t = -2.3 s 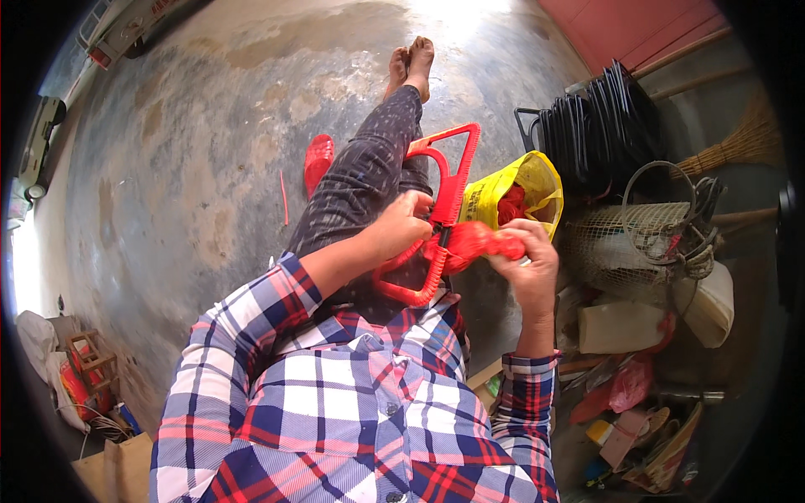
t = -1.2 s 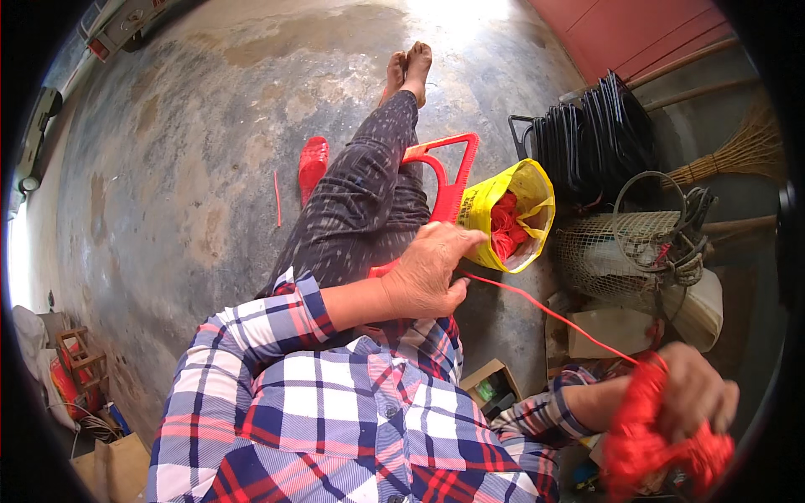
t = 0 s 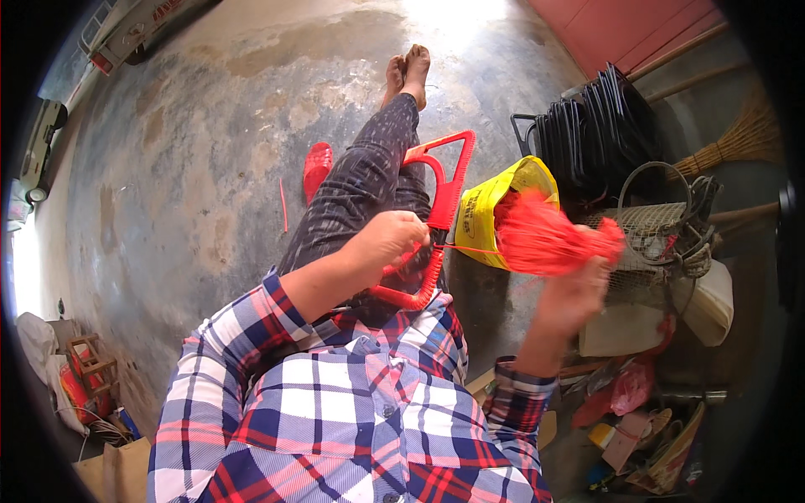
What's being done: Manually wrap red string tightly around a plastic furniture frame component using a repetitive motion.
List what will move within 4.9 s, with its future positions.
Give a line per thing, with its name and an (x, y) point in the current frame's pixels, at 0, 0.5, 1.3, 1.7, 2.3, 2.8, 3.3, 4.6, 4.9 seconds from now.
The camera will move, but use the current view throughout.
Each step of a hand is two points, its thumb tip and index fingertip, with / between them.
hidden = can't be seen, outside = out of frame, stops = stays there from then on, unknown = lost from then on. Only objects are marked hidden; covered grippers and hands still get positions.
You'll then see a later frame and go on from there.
bundle of red string: (553, 239) (491, 278) (515, 316) (487, 289) (404, 267) (549, 233) (482, 281) (424, 271) (419, 289)
left hand: (426, 231)/(425, 236) (427, 240)/(425, 217) (429, 243)/(431, 234) (466, 295)/(473, 259) (380, 264)/(390, 248) (424, 232)/(431, 221) (433, 253)/(442, 243) (415, 250)/(408, 255) (431, 242)/(433, 236)
right hand: (597, 262)/(598, 234) (510, 267)/(505, 238) (521, 302)/(523, 284) (503, 279)/(504, 241) (431, 274)/(432, 260) (574, 267)/(567, 237) (497, 274)/(500, 248) (426, 279)/(430, 261) (442, 263)/(454, 225)

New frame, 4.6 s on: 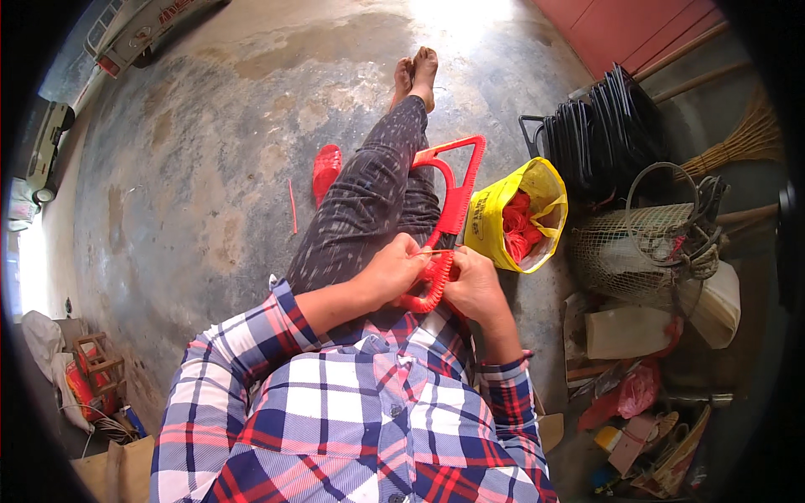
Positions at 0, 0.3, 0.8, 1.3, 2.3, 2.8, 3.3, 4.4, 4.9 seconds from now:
red plastic furniture frame: (449, 224) (445, 210) (452, 221) (450, 222) (449, 223) (445, 228) (451, 247) (446, 225) (434, 214)
bundle of red string: (434, 274) (429, 292) (622, 233) (625, 329) (429, 266) (550, 248) (464, 309) (654, 309) (615, 293)
left hand: (425, 253)/(418, 258) (441, 245)/(444, 239) (447, 230)/(442, 229) (446, 231)/(440, 221) (420, 271)/(426, 250) (435, 251)/(451, 239) (442, 274)/(453, 258) (479, 268)/(482, 260) (445, 240)/(437, 236)
right hand: (436, 282)/(440, 264) (452, 266)/(465, 228) (652, 263)/(639, 225) (651, 329)/(643, 306) (442, 279)/(442, 265) (578, 272)/(572, 240) (477, 296)/(477, 284) (674, 306)/(667, 304) (637, 291)/(631, 273)

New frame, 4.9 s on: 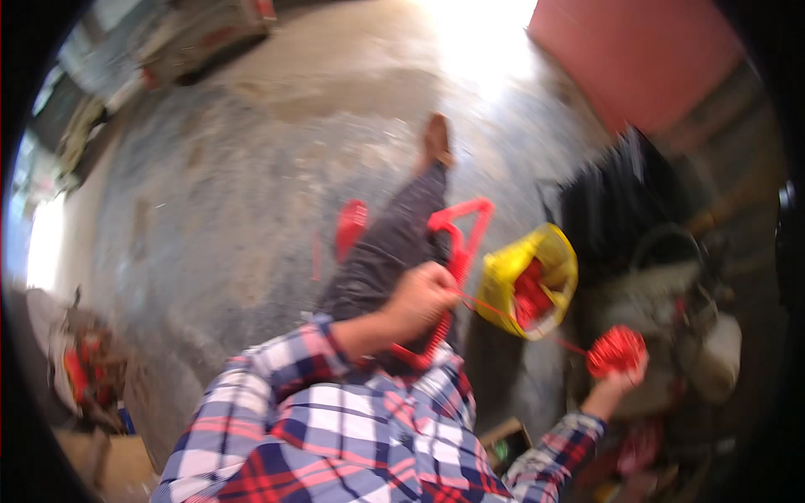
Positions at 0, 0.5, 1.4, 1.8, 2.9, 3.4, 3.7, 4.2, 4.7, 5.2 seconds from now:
red plastic furniture frame: (453, 277) (460, 289) (469, 283) (469, 283) (465, 288) (464, 290) (468, 285) (491, 287) (463, 284) (473, 286)
bundle of red string: (616, 352) (449, 339) (447, 319) (457, 315) (584, 359) (508, 354) (517, 353) (440, 256) (436, 324) (475, 315)
left hand: (460, 300)/(454, 296) (430, 311)/(419, 312) (448, 291)/(444, 283) (439, 303)/(450, 289) (446, 303)/(450, 277) (455, 305)/(462, 301) (463, 302)/(460, 284) (447, 267)/(461, 238) (423, 334)/(427, 317) (443, 291)/(451, 276)
right hand: (637, 350)/(633, 333) (451, 350)/(452, 324) (440, 330)/(455, 306) (459, 318)/(466, 299) (610, 347)/(606, 330) (508, 339)/(510, 339) (535, 328)/(530, 316) (492, 346)/(452, 332) (441, 341)/(441, 322) (501, 313)/(509, 298)

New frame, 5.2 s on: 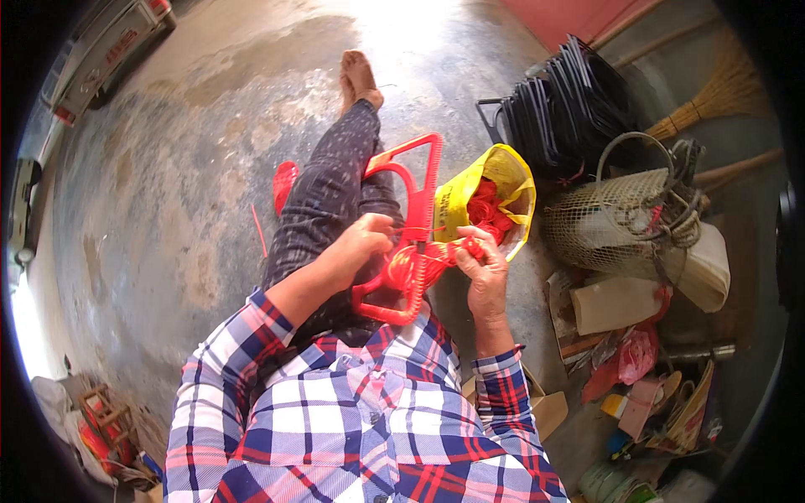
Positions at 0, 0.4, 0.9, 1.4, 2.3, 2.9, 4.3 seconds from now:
bundle of red string: (428, 260) (582, 240) (431, 296) (471, 360) (408, 292) (448, 267) (546, 293)
left hand: (386, 242)/(392, 222) (407, 251)/(416, 238) (407, 268)/(415, 251) (410, 259)/(413, 251) (390, 261)/(379, 271) (401, 208)/(421, 211) (405, 247)/(407, 245)
right hand: (456, 252)/(462, 233) (607, 253)/(596, 224) (448, 277)/(445, 264) (510, 342)/(496, 319) (401, 294)/(398, 267) (439, 285)/(448, 246) (553, 288)/(547, 255)

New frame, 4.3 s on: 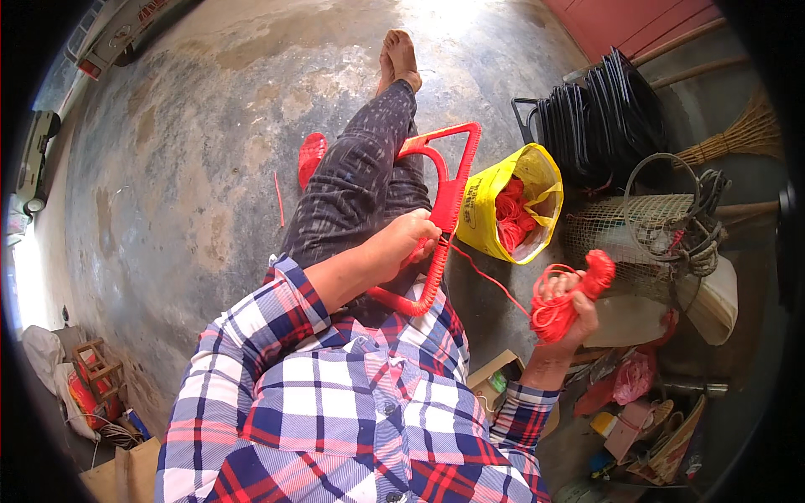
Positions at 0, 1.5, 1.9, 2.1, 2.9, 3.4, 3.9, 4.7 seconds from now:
red plastic furniture frame: (443, 220) (445, 241) (443, 220) (444, 218) (445, 222) (447, 224) (447, 202) (447, 202)
bundle of red string: (569, 299) (427, 194) (407, 271) (434, 258) (579, 302) (508, 318) (541, 337) (433, 297)
left hand: (436, 233)/(438, 232) (408, 165)/(435, 145) (391, 278)/(398, 258) (420, 269)/(422, 245) (441, 244)/(445, 235) (439, 240)/(437, 236) (469, 242)/(469, 229) (445, 253)/(451, 243)
right hand: (576, 295)/(574, 262) (516, 273)/(465, 264) (429, 276)/(422, 264) (441, 280)/(445, 257) (599, 291)/(590, 263) (514, 291)/(511, 287) (552, 348)/(538, 298) (429, 261)/(443, 223)

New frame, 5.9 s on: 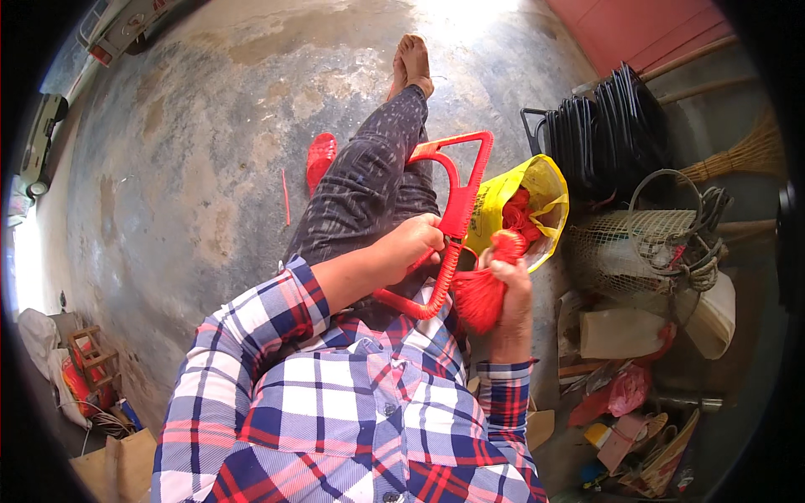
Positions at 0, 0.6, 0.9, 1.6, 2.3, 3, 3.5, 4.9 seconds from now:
bundle of red string: (488, 284) (517, 288) (465, 294) (497, 304) (404, 253) (445, 270) (598, 297) (697, 358)
left hand: (439, 246)/(453, 235) (440, 246)/(449, 235) (442, 247)/(451, 235) (442, 247)/(440, 235) (389, 243)/(415, 230) (424, 276)/(428, 248) (442, 253)/(451, 247) (470, 283)/(490, 268)
right hand: (495, 264)/(489, 243) (527, 265)/(528, 253) (462, 272)/(462, 247) (513, 280)/(508, 269) (515, 263)/(499, 248) (458, 290)/(463, 263) (610, 296)/(604, 262) (718, 361)/(715, 349)

